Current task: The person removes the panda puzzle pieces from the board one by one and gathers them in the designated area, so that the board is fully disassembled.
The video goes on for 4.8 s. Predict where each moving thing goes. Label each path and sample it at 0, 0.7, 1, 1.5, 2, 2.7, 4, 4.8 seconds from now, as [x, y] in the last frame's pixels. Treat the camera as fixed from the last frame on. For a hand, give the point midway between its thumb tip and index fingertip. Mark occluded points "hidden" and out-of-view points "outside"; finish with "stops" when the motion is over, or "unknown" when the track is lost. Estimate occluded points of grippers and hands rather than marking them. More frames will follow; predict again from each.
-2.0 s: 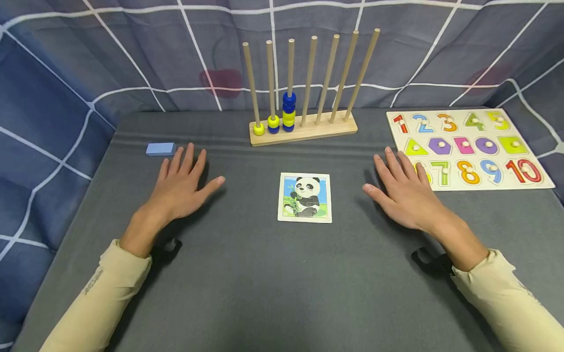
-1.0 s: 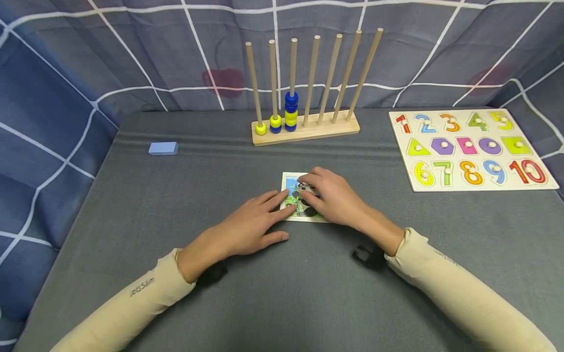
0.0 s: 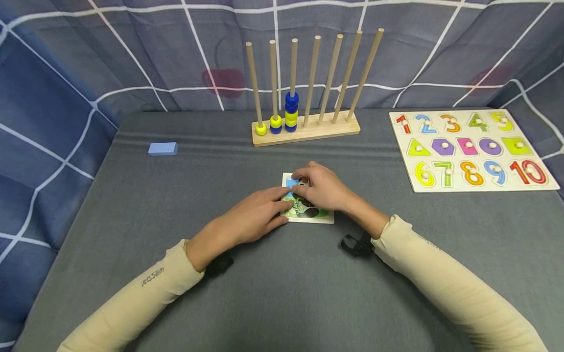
blue sky corner puzzle piece: [292, 184] [293, 184] [293, 183] [293, 183] [293, 182] [293, 182] [296, 177] [324, 179]
right hand: [289, 184] [292, 186] [292, 185] [292, 184] [292, 184] [293, 182] [293, 176] [324, 178]

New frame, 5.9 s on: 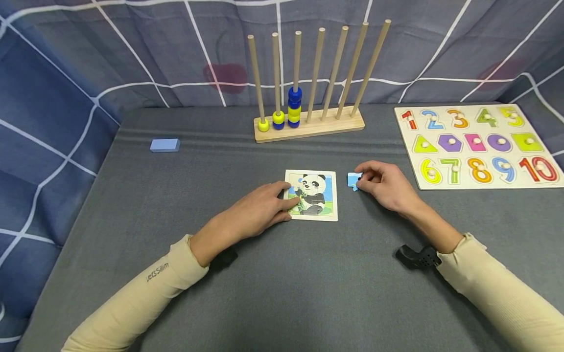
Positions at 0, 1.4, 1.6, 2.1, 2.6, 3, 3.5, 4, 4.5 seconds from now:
right hand: [357, 179] [354, 181] [345, 181] [316, 183] [302, 183] [302, 184] [303, 183] [304, 179] [305, 177]

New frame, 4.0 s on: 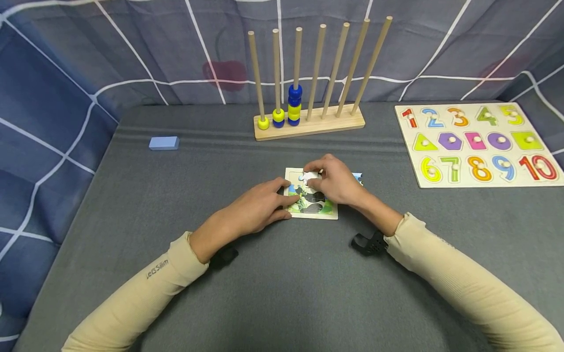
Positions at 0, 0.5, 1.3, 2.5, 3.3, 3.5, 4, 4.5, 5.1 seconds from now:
white panda face puzzle piece: [308, 178] [309, 177] [309, 176] [378, 179] stops
right hand: [304, 177] [305, 176] [307, 172] [378, 177] stops

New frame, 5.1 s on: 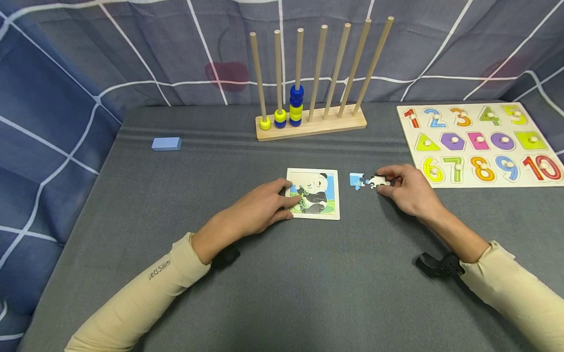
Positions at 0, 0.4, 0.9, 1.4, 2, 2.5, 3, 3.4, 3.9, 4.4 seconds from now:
right hand: [379, 182] [375, 180] [338, 185] [321, 189] [321, 187] [322, 187] [322, 186] [323, 185] [324, 177] [334, 178]

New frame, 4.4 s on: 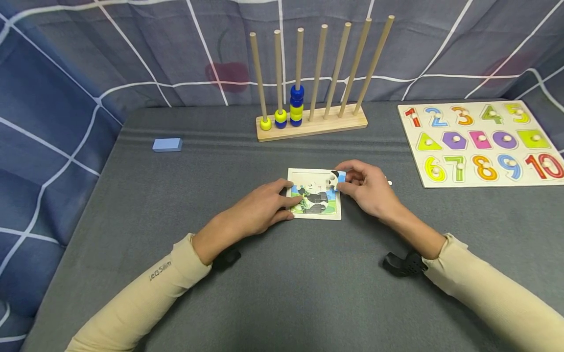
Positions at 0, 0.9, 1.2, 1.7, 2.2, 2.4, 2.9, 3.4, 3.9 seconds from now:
panda ear and sky corner puzzle piece: [337, 179] [401, 182] stops
right hand: [335, 178] [401, 179] [406, 180] [404, 180] stops

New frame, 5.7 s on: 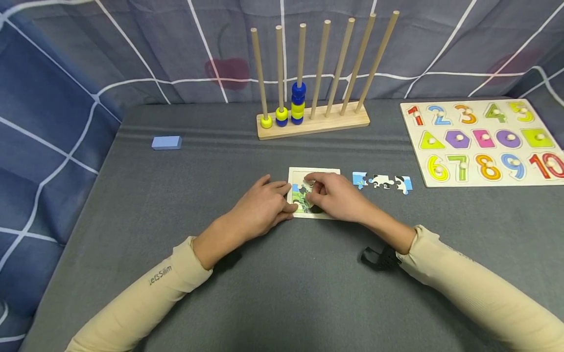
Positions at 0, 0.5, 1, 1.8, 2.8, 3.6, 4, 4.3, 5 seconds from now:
bamboo and panda paw puzzle piece: [300, 193] [300, 193] [300, 192] [300, 192] [302, 189] [347, 191] [363, 199] stops
right hand: [303, 189] [303, 192] [303, 192] [305, 191] [306, 187] [352, 191] [369, 196] [366, 200] [369, 196]

